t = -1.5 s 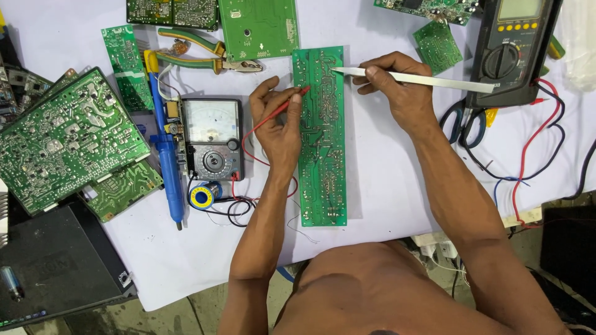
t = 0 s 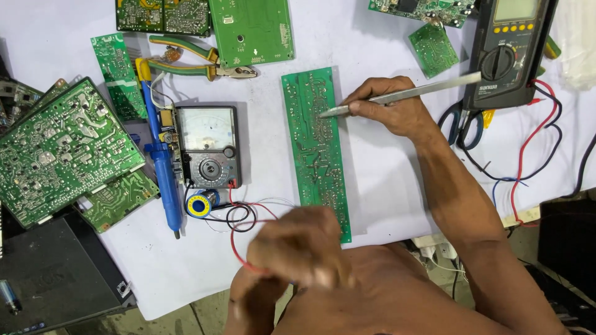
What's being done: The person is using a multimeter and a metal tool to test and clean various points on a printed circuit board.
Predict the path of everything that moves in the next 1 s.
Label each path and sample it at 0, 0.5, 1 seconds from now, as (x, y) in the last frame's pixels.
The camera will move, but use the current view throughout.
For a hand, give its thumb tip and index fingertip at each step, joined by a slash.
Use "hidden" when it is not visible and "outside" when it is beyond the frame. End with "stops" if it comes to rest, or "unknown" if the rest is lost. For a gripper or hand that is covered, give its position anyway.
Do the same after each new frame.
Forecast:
red multimeter probe with lead: (255, 269) (223, 318) (234, 324)
left hand: (260, 273)/(311, 264) outside/(262, 326) outside/(274, 332)

